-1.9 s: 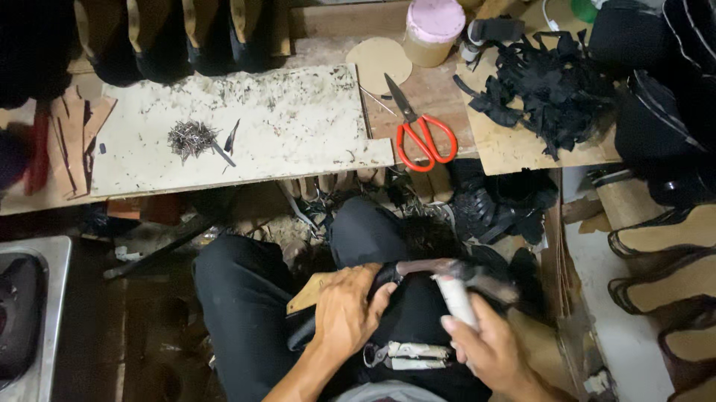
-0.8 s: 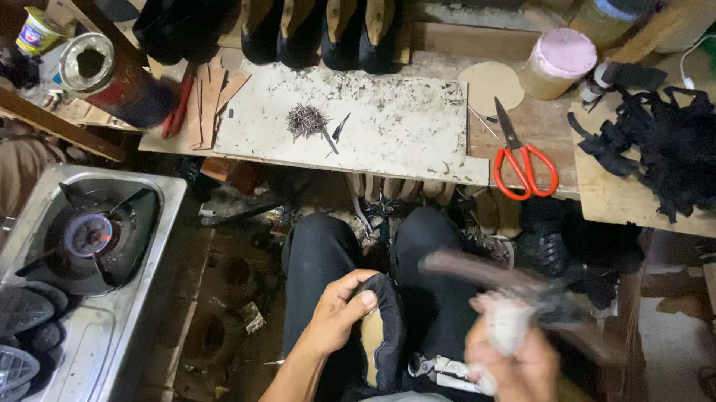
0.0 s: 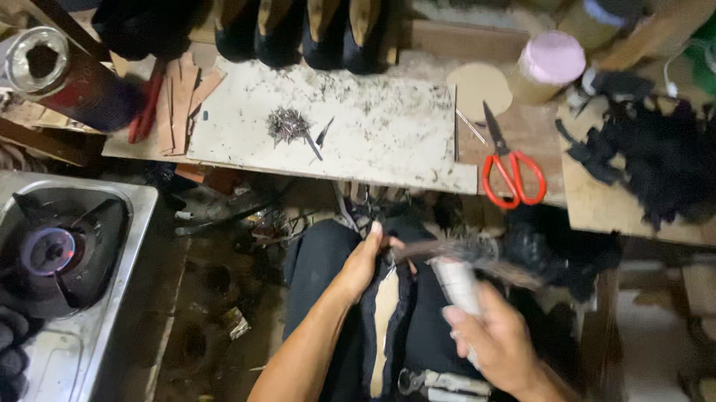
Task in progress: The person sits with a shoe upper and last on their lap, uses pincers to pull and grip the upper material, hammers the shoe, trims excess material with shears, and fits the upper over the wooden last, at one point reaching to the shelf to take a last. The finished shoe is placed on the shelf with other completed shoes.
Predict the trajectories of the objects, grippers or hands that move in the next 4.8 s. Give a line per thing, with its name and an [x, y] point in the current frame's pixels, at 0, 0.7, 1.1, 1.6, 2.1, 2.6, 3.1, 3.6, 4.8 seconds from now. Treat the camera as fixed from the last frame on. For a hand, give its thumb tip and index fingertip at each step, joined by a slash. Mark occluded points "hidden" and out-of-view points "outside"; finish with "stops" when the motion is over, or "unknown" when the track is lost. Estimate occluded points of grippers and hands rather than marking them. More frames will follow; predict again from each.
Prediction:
black shoe on wooden last: [385, 318] [385, 322] [386, 324] [382, 327] [397, 335] [417, 324] [419, 326] [418, 336] [456, 325]
hammer with white wrapped handle: [459, 285] [443, 294] [460, 318] [445, 331] [476, 278] [460, 161] [471, 177] stops
pincers with white wrapped handles: [442, 385] [442, 385] [442, 385] [442, 385] [442, 385] [442, 385] [437, 392] [538, 303] [525, 179]
left hand: [377, 217]/[411, 251] [382, 224]/[410, 255] [381, 223]/[410, 255] [393, 219]/[415, 254] [399, 264]/[419, 257] [432, 347]/[411, 283] outside/[404, 313] outside/[399, 320] [463, 371]/[430, 304]
right hand: [448, 320]/[445, 293] [444, 327]/[452, 326] [452, 344]/[450, 316] [445, 359]/[438, 345] [466, 306]/[476, 282] [465, 190]/[478, 153] [456, 380]/[459, 351] [566, 318]/[551, 280] [594, 174]/[605, 166]

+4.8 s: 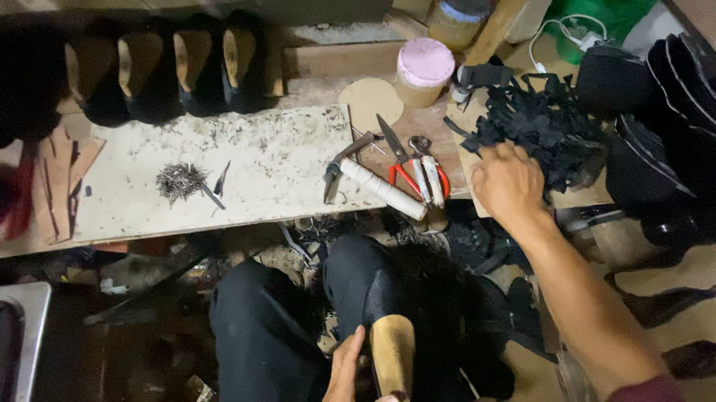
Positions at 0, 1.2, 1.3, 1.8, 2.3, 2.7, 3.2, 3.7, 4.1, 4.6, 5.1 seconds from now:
black shoe on wooden last: [389, 335] [380, 359] [380, 359] [380, 359] [380, 359] [380, 359] [380, 359] [370, 391] outside outside [415, 400]
black bow strap with metal ornament: hidden [372, 303] [375, 307] [378, 303] [384, 307] [382, 308] [373, 320] [360, 353] [360, 363] [360, 377] [427, 369]
left hand: [399, 382]/[360, 321] [346, 308]/[354, 312] [340, 313]/[343, 306] [347, 307]/[351, 314] [354, 312]/[353, 316] [351, 309]/[351, 314] [343, 315]/[343, 319] [327, 342]/[327, 342] [329, 365]/[338, 369] [334, 353]/[331, 351] [383, 352]/[387, 356]
right hand: [470, 160]/[479, 150] [392, 320]/[376, 290] [399, 328]/[394, 315] [415, 297]/[410, 299] [421, 303]/[418, 307] [419, 302]/[418, 303] [414, 311]/[411, 311] [410, 342]/[404, 335] outside/[373, 347] [408, 350]/[384, 318] [445, 330]/[424, 327]

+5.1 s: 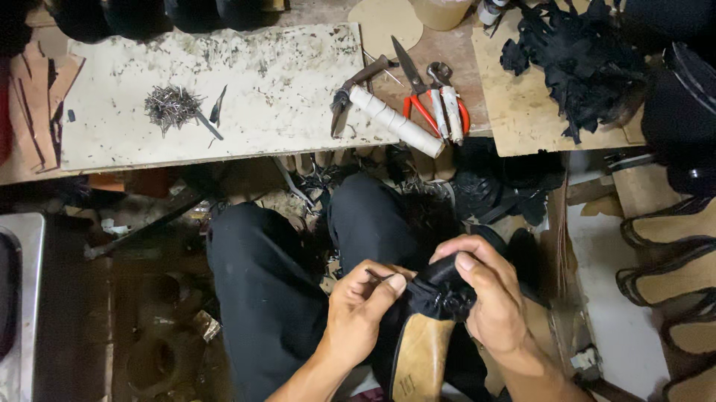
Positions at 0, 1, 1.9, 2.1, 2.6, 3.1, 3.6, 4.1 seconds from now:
black shoe on wooden last: [431, 324] [452, 393] [313, 217] [313, 216] [302, 218] stops
hammer with white wrapped handle: [385, 114] [385, 114] [425, 93] [521, 272] [408, 245] [407, 228] [403, 219] [386, 205]
black bow strap with metal ornament: [440, 299] [436, 372] [341, 204] [343, 203] [337, 189] stops
left hand: [398, 280]/[402, 284] [432, 397]/[440, 347] [321, 250]/[296, 178] [320, 248]/[301, 176] [280, 199]/[256, 163] [12, 88]/outside outside outside
right hand: [465, 259]/[443, 256] [530, 381]/[465, 355] [411, 135]/[423, 97] [480, 276]/[484, 238] [387, 265]/[409, 226] [371, 234]/[396, 199] [366, 217]/[394, 181] [350, 206]/[376, 168]

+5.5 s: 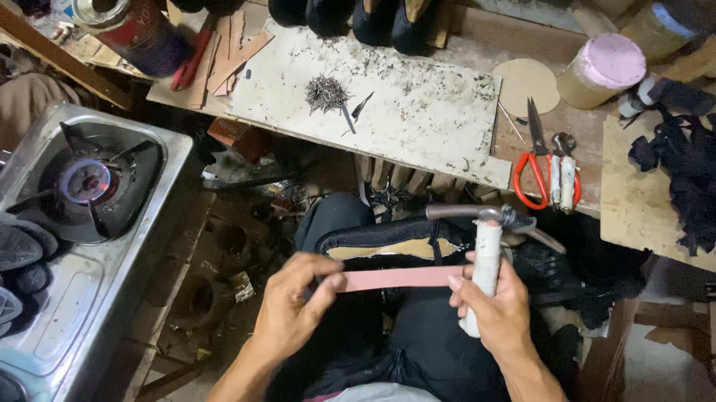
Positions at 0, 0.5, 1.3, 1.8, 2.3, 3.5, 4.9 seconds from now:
black shoe on wooden last: [392, 246] [391, 239] [393, 240] [398, 239] [393, 240] [393, 237] [431, 219]
hammer with white wrapped handle: [486, 257] [481, 229] [479, 229] [543, 366] [527, 343] [511, 298] [596, 182]
black bow strap with metal ornament: [435, 241] [438, 225] [438, 225] [440, 223] [437, 224] hidden [459, 192]
long pink strip: [401, 277] [397, 247] [399, 241] [401, 240] [398, 241] [397, 238] [415, 194]
left hand: [333, 280]/[334, 267] [330, 244]/[335, 218] [350, 239]/[343, 223] [351, 237]/[343, 221] [350, 239]/[340, 224] [352, 234]/[345, 220] [380, 218]/[400, 222]
right hand: [454, 279]/[469, 253] [453, 250]/[467, 231] [452, 246]/[466, 228] [480, 333]/[473, 320] [472, 323]/[473, 319] [485, 305]/[494, 305] [499, 201]/[534, 162]

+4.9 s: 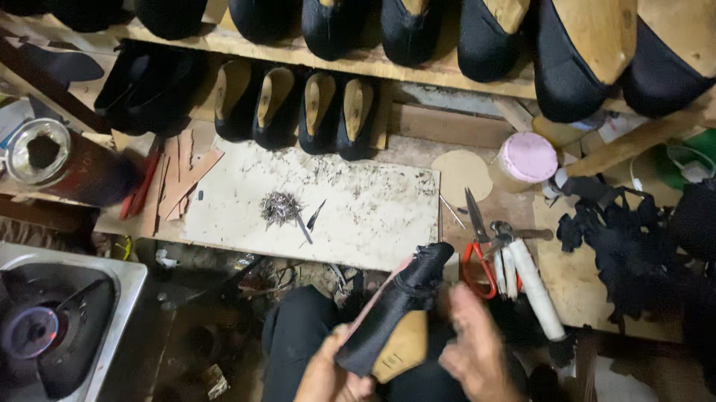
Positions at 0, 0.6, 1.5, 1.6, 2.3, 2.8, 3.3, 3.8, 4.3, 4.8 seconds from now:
black shoe on wooden last: [394, 315] [372, 315] [397, 349] [403, 352] [369, 379] [346, 397] [335, 400] outside [342, 401] [350, 396]
hammer with white wrapped handle: [530, 277] [530, 277] [530, 277] [530, 277] [530, 277] [525, 276] [543, 286] [567, 290] stops
black bow strap with metal ornament: [416, 285] [362, 288] [374, 291] hidden hidden hidden hidden hidden hidden hidden
long pink strip: [375, 299] [374, 320] [373, 361] [401, 366] [378, 396] outside outside outside outside outside
orange-handled shears: [483, 246] [483, 246] [483, 246] [483, 246] [483, 246] [483, 246] [483, 246] [494, 248] [491, 246] [443, 352]
left hand: [344, 330]/[364, 330] [326, 258]/[369, 245] [311, 316]/[343, 281] [344, 339]/[355, 277] [363, 347]/[363, 302] [341, 357]/[344, 316] [329, 365]/[332, 329] [323, 369]/[325, 334] [336, 368]/[336, 329] [350, 366]/[354, 328]
right hand: [447, 322]/[472, 283] [373, 378]/[399, 314] [412, 378]/[412, 346] [417, 379]/[417, 348] [483, 287]/[493, 267] [489, 297]/[501, 275] [519, 274]/[529, 264] [503, 278]/[508, 264] [502, 275]/[510, 256] [435, 388]/[437, 353]

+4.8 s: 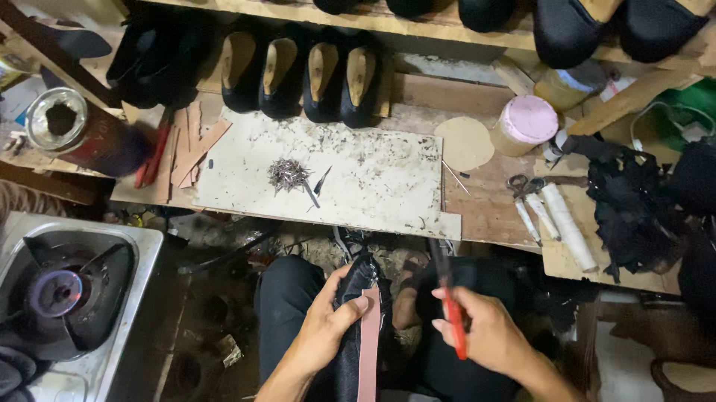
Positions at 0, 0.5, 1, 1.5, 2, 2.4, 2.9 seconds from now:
black shoe on wooden last: [364, 329] [367, 336] [375, 349] [376, 356] [371, 348] [364, 314] [379, 296]
long pink strip: [369, 344] [377, 346] [385, 358] [385, 365] [379, 360] [367, 325] hidden
orange-handled shears: [449, 299] [435, 306] [429, 311] [430, 314] [476, 236] [495, 210] [495, 210]
left hand: [363, 302]/[364, 271] [372, 300]/[371, 272] [384, 311]/[379, 282] [384, 314]/[380, 289] [374, 315]/[375, 284] [337, 286]/[343, 248] [311, 234]/[353, 212]
right hand: [442, 330]/[443, 301] [446, 332]/[448, 293] [439, 333]/[440, 297] [442, 327]/[448, 310] [473, 252]/[489, 247] [432, 293]/[438, 273] [400, 349]/[404, 302]

